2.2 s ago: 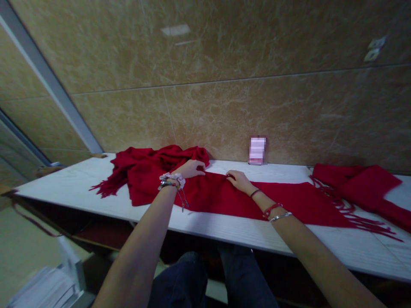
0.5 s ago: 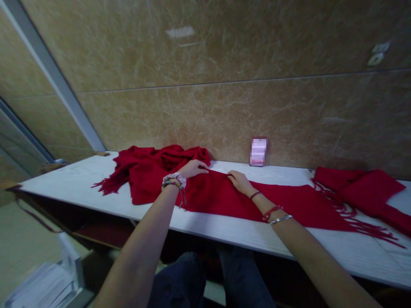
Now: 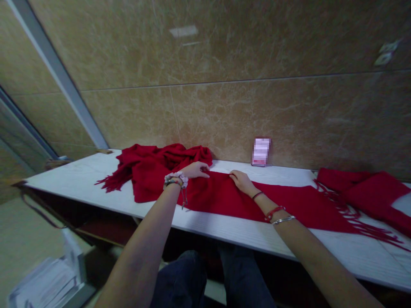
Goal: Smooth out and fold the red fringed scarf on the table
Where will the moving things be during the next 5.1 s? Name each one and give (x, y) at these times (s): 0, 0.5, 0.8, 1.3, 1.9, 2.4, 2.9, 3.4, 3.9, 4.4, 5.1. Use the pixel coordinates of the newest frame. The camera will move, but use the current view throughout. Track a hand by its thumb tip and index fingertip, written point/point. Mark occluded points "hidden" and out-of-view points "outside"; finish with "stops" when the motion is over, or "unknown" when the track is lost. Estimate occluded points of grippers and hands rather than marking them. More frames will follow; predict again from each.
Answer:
red fringed scarf: (215, 194) (214, 193) (214, 194) (209, 198) (207, 196) (212, 198) (219, 196) (221, 195) (221, 196) (224, 198) (227, 200)
left hand: (203, 176)/(203, 173) (200, 179)/(201, 175) (198, 180)/(198, 177) (201, 179)/(203, 179) (192, 186)/(198, 182) (192, 213)/(206, 198) (208, 208)/(213, 203) (210, 206)/(213, 207) (210, 207)/(212, 207) (213, 209)/(217, 206) (214, 210)/(223, 209)
right hand: (230, 176)/(228, 178) (227, 178)/(226, 178) (230, 178)/(229, 178) (218, 198)/(211, 190) (219, 197)/(214, 188) (218, 196)/(214, 189) (221, 179)/(219, 178) (214, 181)/(215, 178) stops

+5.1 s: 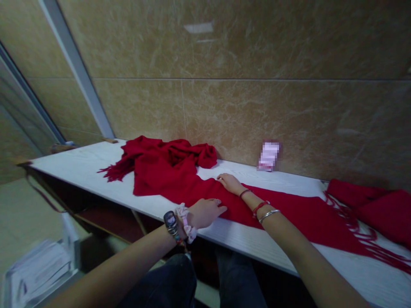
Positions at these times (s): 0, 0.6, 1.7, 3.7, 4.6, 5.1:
red fringed scarf: (230, 202) (233, 196) (237, 202) (243, 201) (233, 186) (232, 185)
left hand: (216, 212)/(225, 211) (229, 215)/(232, 216) (231, 199)/(230, 189) (235, 185)/(235, 178) (271, 199)/(275, 192) (271, 199)/(275, 193)
right hand: (219, 180)/(216, 180) (236, 184)/(234, 184) (238, 183)/(236, 174) (292, 187)/(291, 184) (315, 188)/(315, 189) (334, 188)/(329, 185)

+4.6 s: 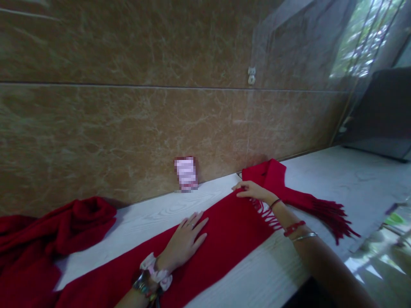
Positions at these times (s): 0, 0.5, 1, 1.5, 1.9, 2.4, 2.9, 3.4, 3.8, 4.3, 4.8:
red fringed scarf: (148, 261) (149, 255) (139, 265) (138, 257) (130, 261) (128, 263) (129, 261) (168, 271) (167, 276) (161, 280) (152, 282)
left hand: (206, 236)/(208, 220) (205, 235)/(209, 220) (205, 234)/(207, 219) (187, 239)/(192, 223) (187, 240)/(192, 223) (187, 239)/(191, 223) (187, 239)/(192, 223) (198, 220)/(200, 211) (201, 217)/(197, 213) (194, 214)/(195, 205) (190, 181)/(191, 169)
right hand: (236, 197)/(236, 195) (248, 184)/(244, 183) (239, 203)/(235, 195) (234, 203)/(234, 200) (226, 208)/(222, 198) (226, 221)/(220, 206) (228, 234)/(224, 214) (229, 248)/(219, 232) (220, 260)/(216, 258) (225, 249)/(222, 247) (231, 231)/(214, 204)

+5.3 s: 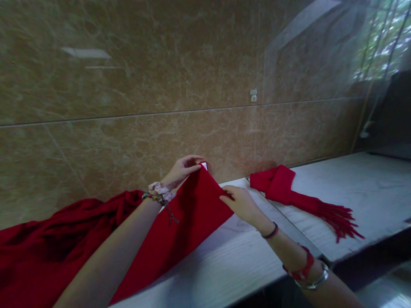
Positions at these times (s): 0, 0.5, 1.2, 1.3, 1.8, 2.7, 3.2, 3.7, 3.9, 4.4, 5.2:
red fringed scarf: (170, 235) (169, 229) (180, 231) (177, 234) (181, 239) (188, 251) (190, 252) (171, 240) (171, 242) (168, 245) (165, 242)
left hand: (202, 167)/(203, 159) (203, 160)/(205, 154) (241, 200)/(240, 190) (241, 215)/(240, 201) (245, 214)/(249, 205) (228, 201)/(227, 196) (221, 200)/(219, 203) (227, 220)/(229, 209) (225, 218)/(227, 207) (224, 217)/(226, 209) (216, 205)/(226, 197)
right hand: (221, 198)/(215, 194) (220, 194)/(216, 184) (262, 206)/(255, 196) (261, 205)/(254, 194) (261, 201)/(254, 194) (242, 206)/(238, 198) (243, 207)/(239, 197) unknown

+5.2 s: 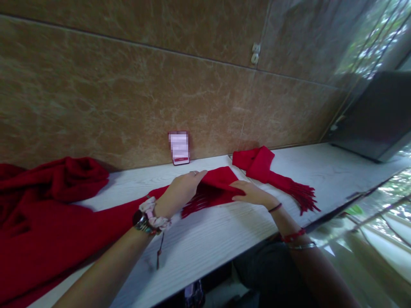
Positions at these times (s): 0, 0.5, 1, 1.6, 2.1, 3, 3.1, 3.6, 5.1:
red fringed scarf: (125, 222) (125, 225) (128, 224) (131, 216) (140, 216) (162, 212) (169, 211) (149, 221) (150, 231)
left hand: (195, 181)/(207, 173) (196, 183)/(209, 176) (200, 202)/(214, 204) (207, 182)/(211, 174) (209, 198)/(210, 184) (161, 212)/(169, 198) (160, 209)/(168, 195) (141, 207)/(147, 203) (151, 211)/(151, 210)
right hand: (234, 196)/(228, 185) (242, 180)/(231, 173) (249, 195)/(230, 191) (228, 176)/(223, 171) (231, 178)/(226, 172) (218, 189)/(213, 177) (207, 198)/(201, 184) (182, 202)/(175, 193) (170, 201)/(164, 194)

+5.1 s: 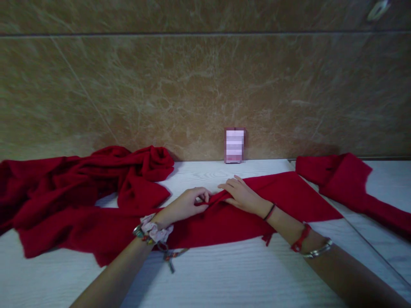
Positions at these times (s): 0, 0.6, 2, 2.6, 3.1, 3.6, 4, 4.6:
red fringed scarf: (205, 225) (202, 227) (204, 225) (205, 220) (198, 212) (195, 225) (202, 228) (221, 219)
left hand: (207, 206)/(208, 204) (208, 208)/(214, 202) (204, 202)/(197, 205) (174, 222)/(178, 211) unknown
right hand: (223, 199)/(218, 190) (231, 196)/(217, 192) (227, 196)/(225, 196) (239, 196)/(239, 196) (242, 196)/(241, 197) (240, 196)/(238, 197) (239, 191)/(237, 192) (261, 183)/(256, 172)

